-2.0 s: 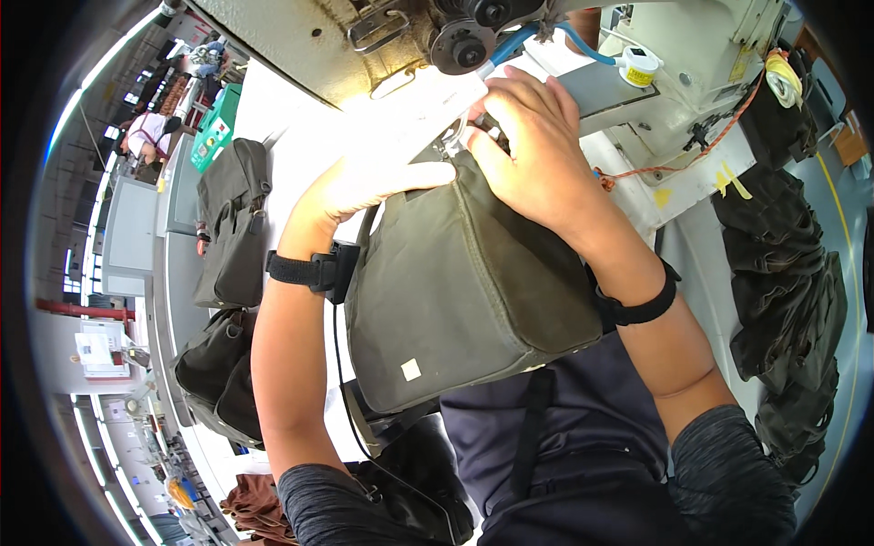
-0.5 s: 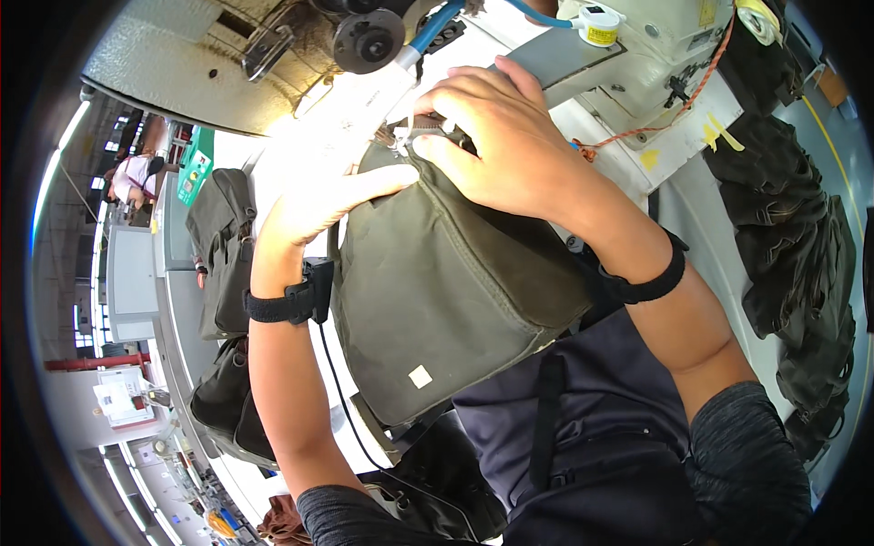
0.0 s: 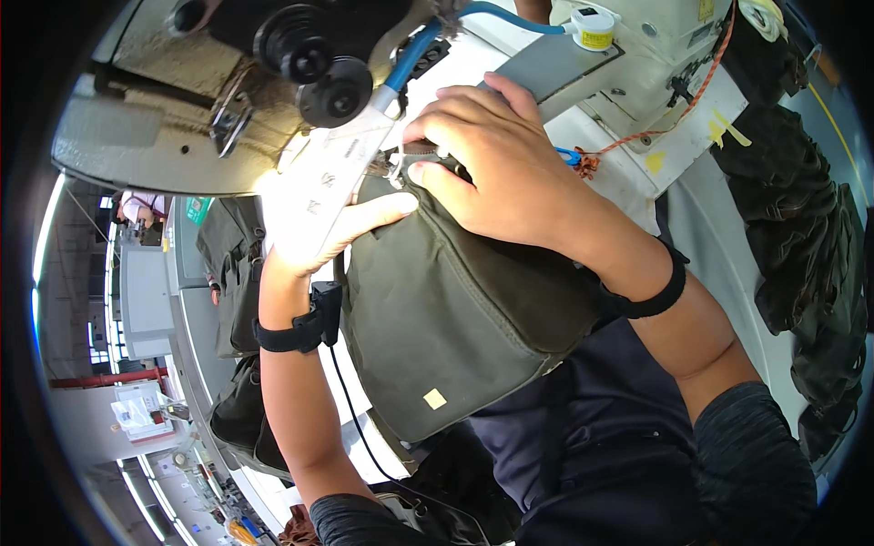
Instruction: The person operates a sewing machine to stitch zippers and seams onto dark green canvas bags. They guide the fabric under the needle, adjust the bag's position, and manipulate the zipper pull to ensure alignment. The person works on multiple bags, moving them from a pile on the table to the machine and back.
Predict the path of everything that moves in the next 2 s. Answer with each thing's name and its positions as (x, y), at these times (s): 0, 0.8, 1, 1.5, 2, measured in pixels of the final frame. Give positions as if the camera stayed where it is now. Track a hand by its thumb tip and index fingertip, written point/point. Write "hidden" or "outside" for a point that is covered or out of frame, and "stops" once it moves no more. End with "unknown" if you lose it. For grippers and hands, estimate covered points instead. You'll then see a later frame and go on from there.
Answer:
dark green canvas zipper bag: (451, 300) (443, 308) (443, 317) (440, 302) (441, 291)
left hand: (410, 209)/(380, 184) (374, 249)/(346, 231) (365, 264)/(339, 235) (418, 205)/(398, 134) (366, 191)/(372, 177)
right hand: (423, 167)/(418, 138) (431, 167)/(416, 137) (427, 172)/(416, 142) (429, 166)/(424, 134) (425, 126)/(439, 124)

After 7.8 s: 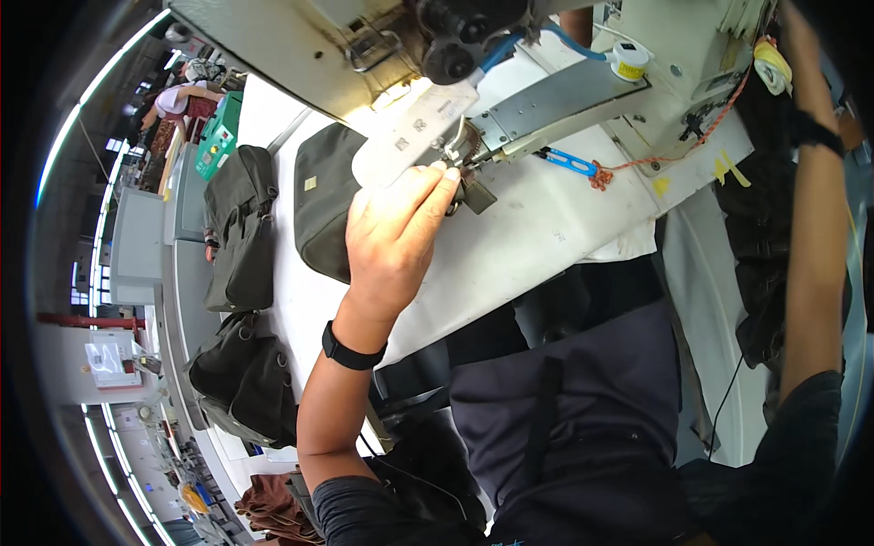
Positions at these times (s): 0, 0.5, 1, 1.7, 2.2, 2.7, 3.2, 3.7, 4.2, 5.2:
dark green canvas zipper bag: (348, 202) (379, 194) (379, 194) (379, 194) (379, 194) (379, 194) (379, 194) (374, 212) (371, 232) (366, 227)
left hand: (432, 202)/(451, 178) (447, 245)/(453, 209) unknown

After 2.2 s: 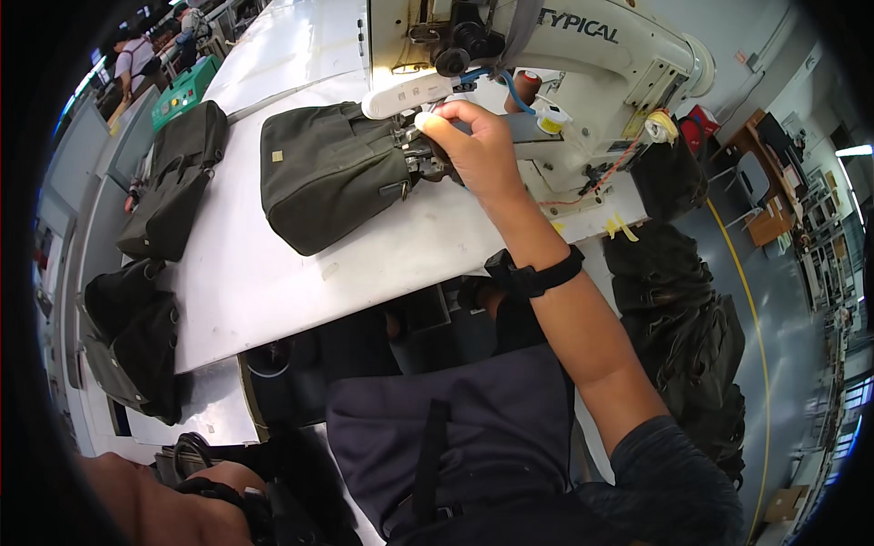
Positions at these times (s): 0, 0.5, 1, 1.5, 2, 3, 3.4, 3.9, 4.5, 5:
dark green canvas zipper bag: (332, 172) (332, 172) (332, 172) (323, 182) (318, 192) (314, 187) (320, 181) (316, 182) (317, 183) (318, 175)
right hand: (422, 125)/(429, 129) (464, 186)/(461, 184) (447, 210)/(431, 190) (398, 215)/(392, 201) (411, 214)/(404, 210) (417, 190)/(406, 196) (413, 187)/(404, 195) (408, 185)/(406, 192) (410, 179)/(405, 190) (413, 174)/(408, 180)

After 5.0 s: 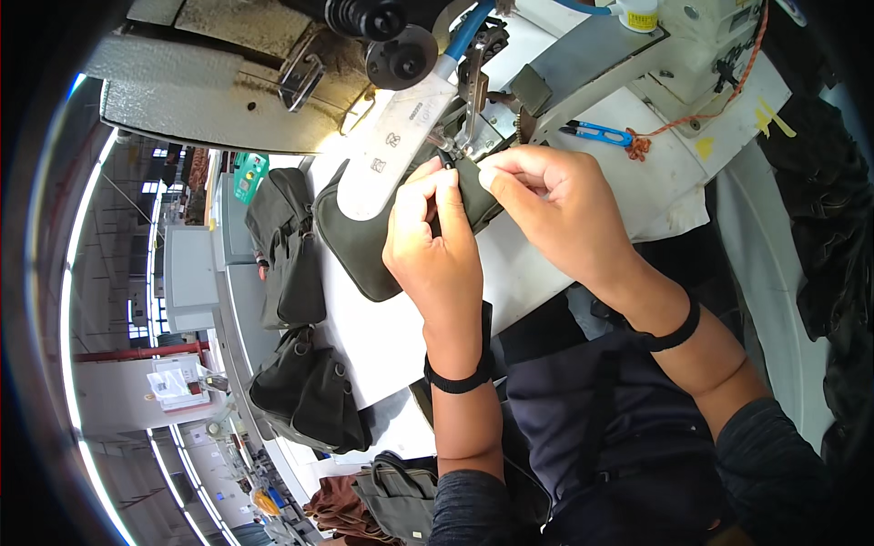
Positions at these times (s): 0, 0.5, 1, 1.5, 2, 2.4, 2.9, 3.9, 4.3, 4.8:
dark green canvas zipper bag: (393, 221) (402, 209) (395, 205) (393, 201) (407, 217) (406, 214) (400, 201) (394, 200) (395, 194) (398, 185)
left hand: (446, 177)/(445, 176) (442, 171)/(440, 167) (431, 162)/(427, 162) (429, 175)/(424, 168) (512, 226)/(469, 185) (525, 225)/(462, 178) (460, 220)/(455, 178) (472, 221)/(471, 170) stops
right hand: (493, 176)/(493, 181) (523, 171)/(513, 162) (513, 199)/(497, 158) (489, 215)/(480, 197) (493, 196)/(485, 202) (492, 186)/(498, 201) (484, 157)/(487, 179) (495, 151)/(505, 182) (506, 142)/(524, 165) (500, 104)/(518, 124)

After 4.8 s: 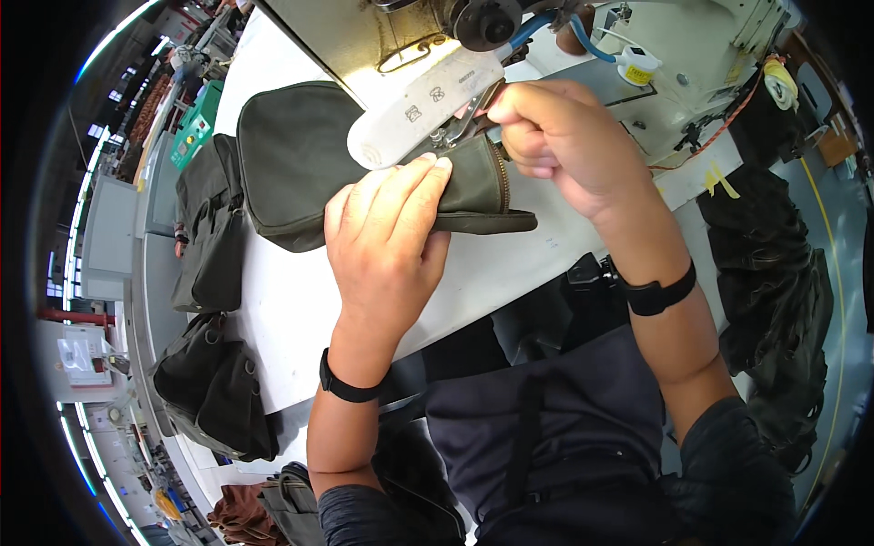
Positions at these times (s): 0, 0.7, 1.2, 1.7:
right hand: (495, 113)/(509, 135) (518, 128)/(510, 150) (468, 146)/(504, 188) (466, 142)/(506, 187)

